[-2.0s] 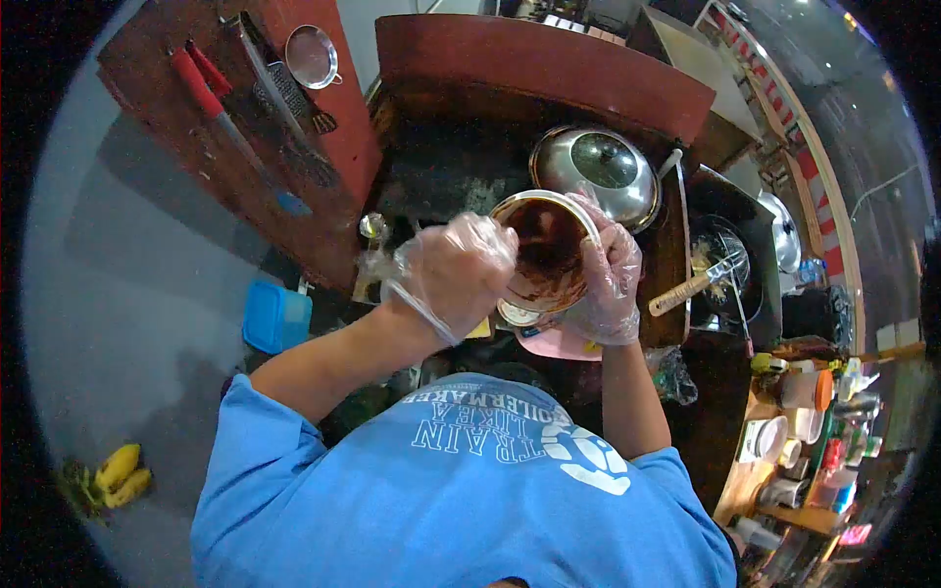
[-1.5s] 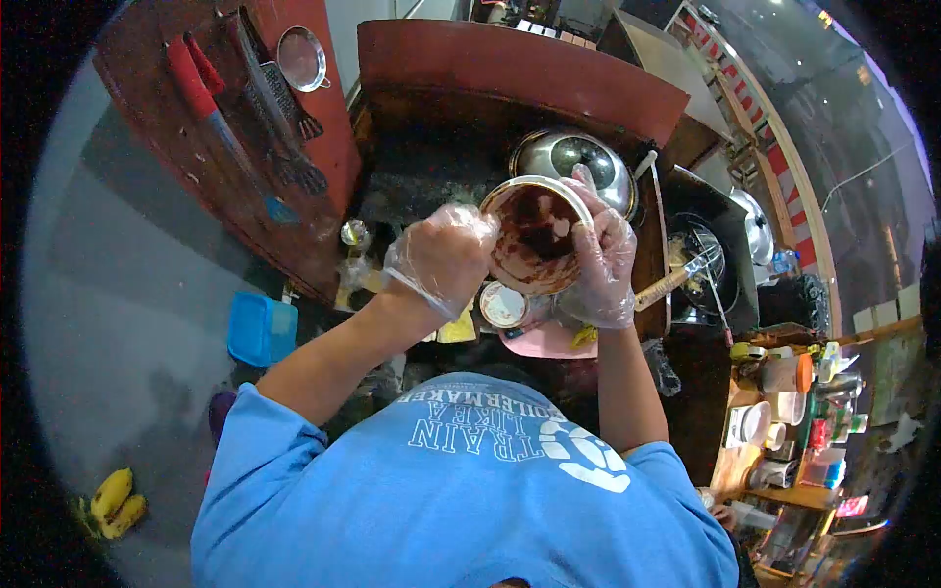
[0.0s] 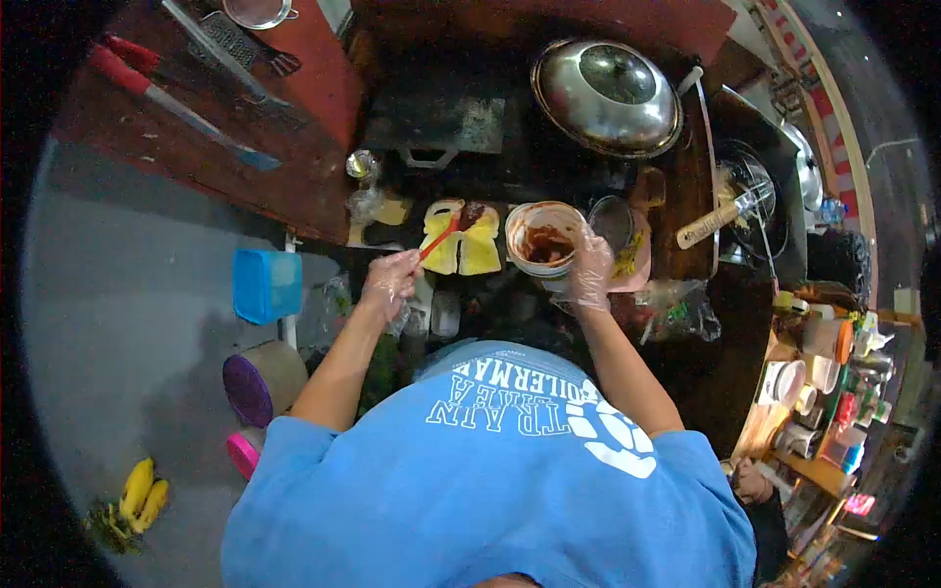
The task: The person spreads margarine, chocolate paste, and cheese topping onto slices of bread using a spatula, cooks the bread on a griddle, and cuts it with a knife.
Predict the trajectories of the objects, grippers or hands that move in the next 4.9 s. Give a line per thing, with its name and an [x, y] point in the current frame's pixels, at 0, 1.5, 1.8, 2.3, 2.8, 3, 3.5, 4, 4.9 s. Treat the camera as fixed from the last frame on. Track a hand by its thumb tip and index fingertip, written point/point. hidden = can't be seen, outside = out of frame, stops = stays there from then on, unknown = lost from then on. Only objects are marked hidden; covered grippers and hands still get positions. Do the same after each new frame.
red spatula: [453, 228] [458, 271] [451, 226] [462, 231] [465, 217] [461, 213] [468, 236] [459, 248] [461, 237]
white tub of chocolate paste: [545, 240] [605, 304] [606, 306] [606, 309] stops
left hand: [416, 256]/[422, 257] [420, 281]/[432, 276] [427, 243]/[432, 236] [433, 242]/[441, 235] [430, 223]/[447, 216] [425, 224]/[436, 217] [445, 240]/[450, 236] [439, 258]/[436, 254] [433, 256]/[432, 252]
right hand: [577, 226]/[569, 234] [639, 307]/[630, 297] [641, 309]/[630, 300] [641, 313]/[632, 303] [639, 318]/[638, 308] [640, 314]/[629, 306] stops

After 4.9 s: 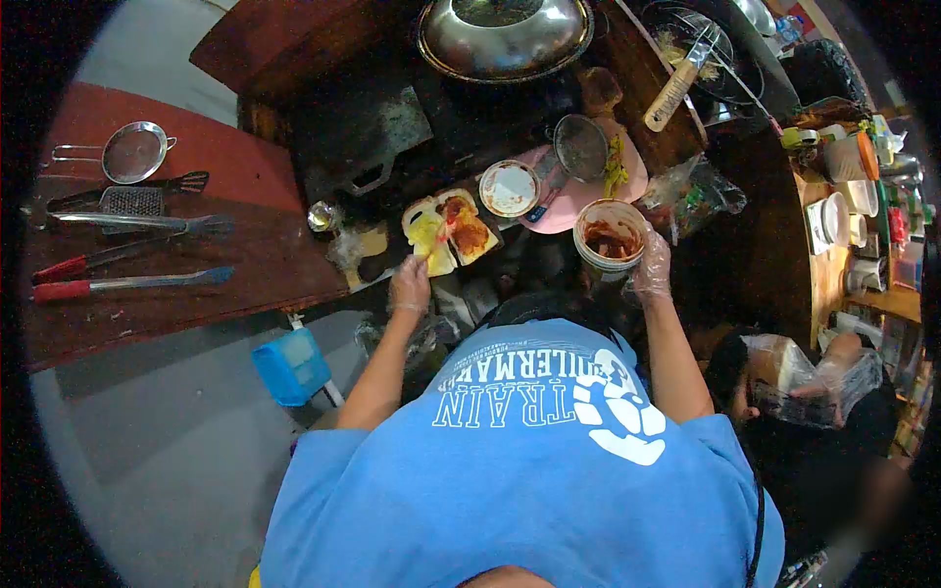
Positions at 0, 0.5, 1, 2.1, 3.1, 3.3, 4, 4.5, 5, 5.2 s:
red spatula: [441, 232] [448, 240] [438, 230] [446, 229] [474, 265] [466, 244] [471, 198] [487, 204] [489, 211] [486, 214]
left hand: [424, 264]/[422, 261] [436, 269]/[433, 266] [425, 261]/[424, 255] [430, 255]/[430, 252] [455, 294]/[455, 287] [450, 266]/[451, 261] [452, 185]/[452, 184] [475, 178]/[472, 179] [472, 184]/[470, 183] [454, 195]/[458, 194]
right hand: [646, 225]/[632, 222] [646, 224]/[633, 226] [646, 219]/[631, 218] [645, 225]/[630, 228] [654, 229]/[644, 232] [650, 227]/[642, 232] [652, 228]/[644, 240] [655, 239]/[647, 249] [650, 238]/[644, 251] [651, 223]/[647, 238]

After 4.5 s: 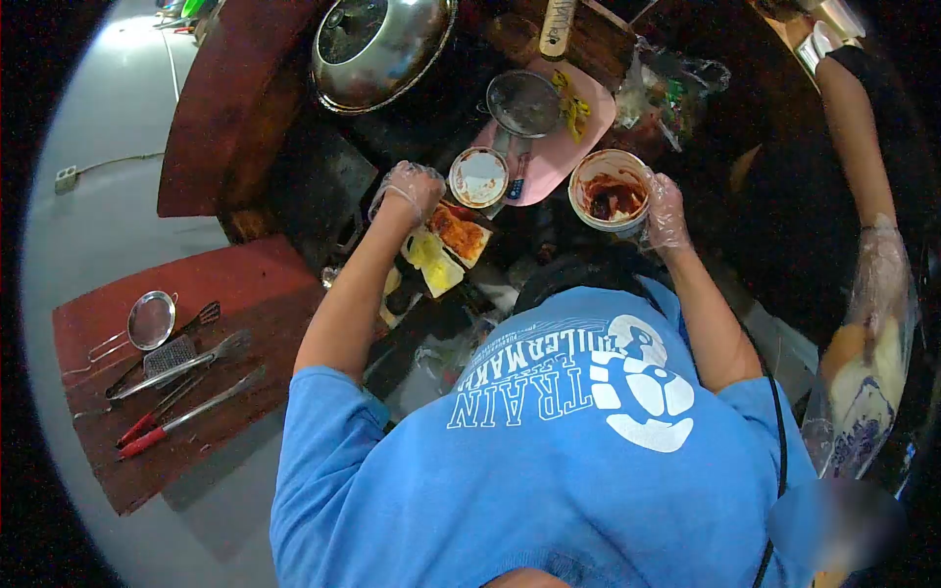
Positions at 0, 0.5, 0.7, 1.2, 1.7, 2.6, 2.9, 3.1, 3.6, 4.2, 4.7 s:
red spatula: [457, 210] [463, 215] [460, 221] [468, 266] [476, 256] [459, 259] [419, 272] [429, 265] [444, 296] [425, 299] [409, 278]
white tub of chocolate paste: [610, 191] [608, 190] [601, 182] [556, 181] [531, 204] [484, 225] [494, 228] [505, 220] [538, 204] [501, 254] [503, 252]
left hand: [432, 192]/[431, 193] [433, 198]/[433, 197] [419, 220]/[424, 215] [452, 300]/[456, 287] [431, 295]/[437, 280] [450, 299]/[459, 292] [424, 304]/[425, 299] [427, 302]/[426, 298] [441, 333]/[442, 326] [415, 338]/[416, 328] [404, 315]/[404, 305]
right hand: [645, 169]/[641, 184] [640, 168]/[640, 184] [632, 154]/[635, 172] [579, 143]/[571, 149] [532, 164]/[529, 165] [489, 192]/[490, 190] [498, 191]/[499, 200] [513, 188]/[514, 191] [554, 182]/[547, 169] [348, 194]/[344, 188] [395, 166]/[396, 154]

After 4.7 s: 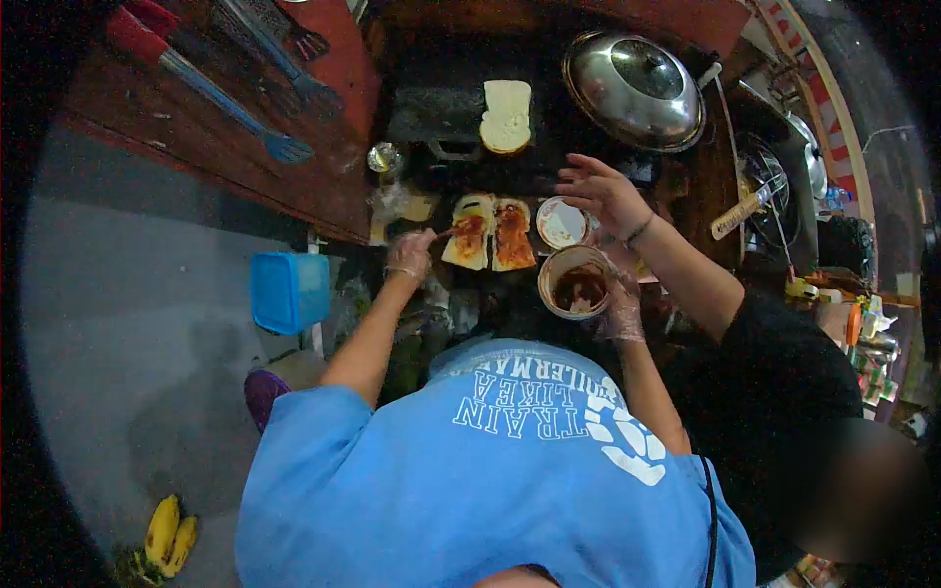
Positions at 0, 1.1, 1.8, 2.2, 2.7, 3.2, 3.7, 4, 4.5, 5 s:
red spatula: [457, 228] [433, 249] [436, 245] [594, 264] [605, 278] [597, 259] [460, 227] [468, 223] [480, 247] [473, 242]
white tub of chocolate paste: [575, 284] [579, 273] [591, 268] [602, 273] [624, 251] [605, 232] [607, 250] [605, 260] [622, 280] [647, 295]
left hand: [421, 246]/[429, 240] [402, 273]/[408, 261] [417, 266]/[414, 267] [564, 255]/[573, 245] [580, 287]/[580, 284] [576, 265]/[578, 263] [445, 256]/[445, 247] [443, 252]/[446, 247] [458, 274]/[461, 269] [455, 286]/[456, 280]
right hand: [588, 169]/[586, 163] [612, 259]/[609, 267] [620, 258]/[614, 257] [629, 261]/[626, 254] [643, 248]/[644, 256] [630, 233]/[631, 245] [639, 246]/[634, 240] [635, 254]/[630, 248] [653, 273]/[642, 284] [672, 292]/[667, 298]

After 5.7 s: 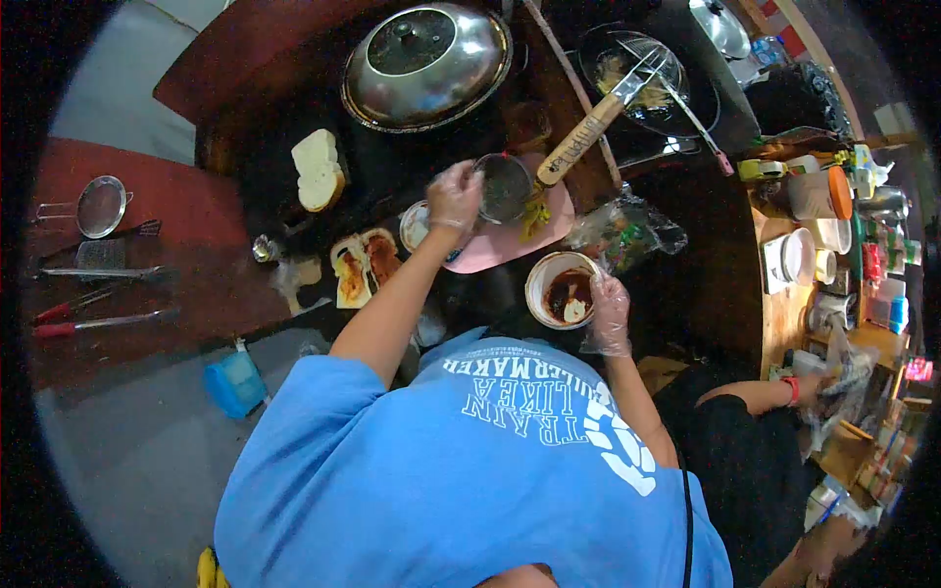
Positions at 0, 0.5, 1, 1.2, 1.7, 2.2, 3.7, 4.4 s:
white tub of chocolate paste: [565, 291] [547, 285] [525, 276] [513, 267] [485, 261] [480, 245] [789, 319] hidden
round white tub lid: [416, 226] [427, 225] [455, 270] [480, 271] [481, 255] [480, 241] [794, 315] hidden
left hand: [481, 173]/[472, 165] [432, 251]/[432, 248] [429, 310]/[421, 301] [445, 289]/[448, 291] [469, 259]/[451, 243] [460, 217]/[444, 226] [380, 311]/[378, 312] [342, 287]/[342, 290]
right hand: [593, 279]/[592, 289] [571, 268]/[576, 283] [558, 258]/[550, 260] [547, 243]/[528, 241] [527, 234]/[516, 226] [494, 245]/[510, 251] [805, 296]/[799, 285] [707, 276]/[692, 281]

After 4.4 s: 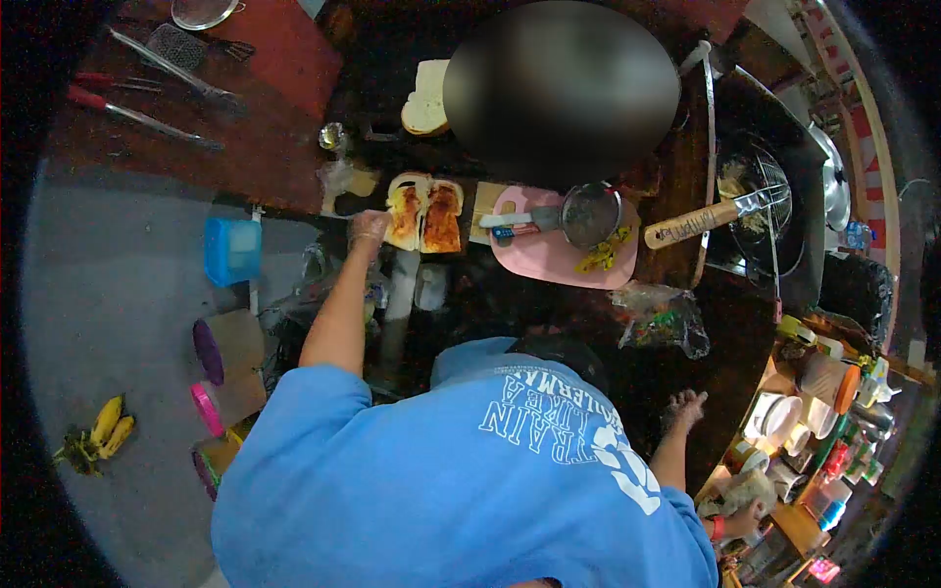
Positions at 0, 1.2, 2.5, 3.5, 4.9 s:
bread slice with a hole: [406, 210] [440, 213] stops
left hand: [388, 216]/[385, 219] [541, 215]/[535, 208] [641, 173]/[635, 176] [631, 172]/[623, 162] [634, 184]/[637, 190]
right hand: [705, 392]/[690, 389] [581, 237]/[569, 236] [598, 290]/[595, 292] [603, 304]/[598, 305] [595, 309]/[591, 311]

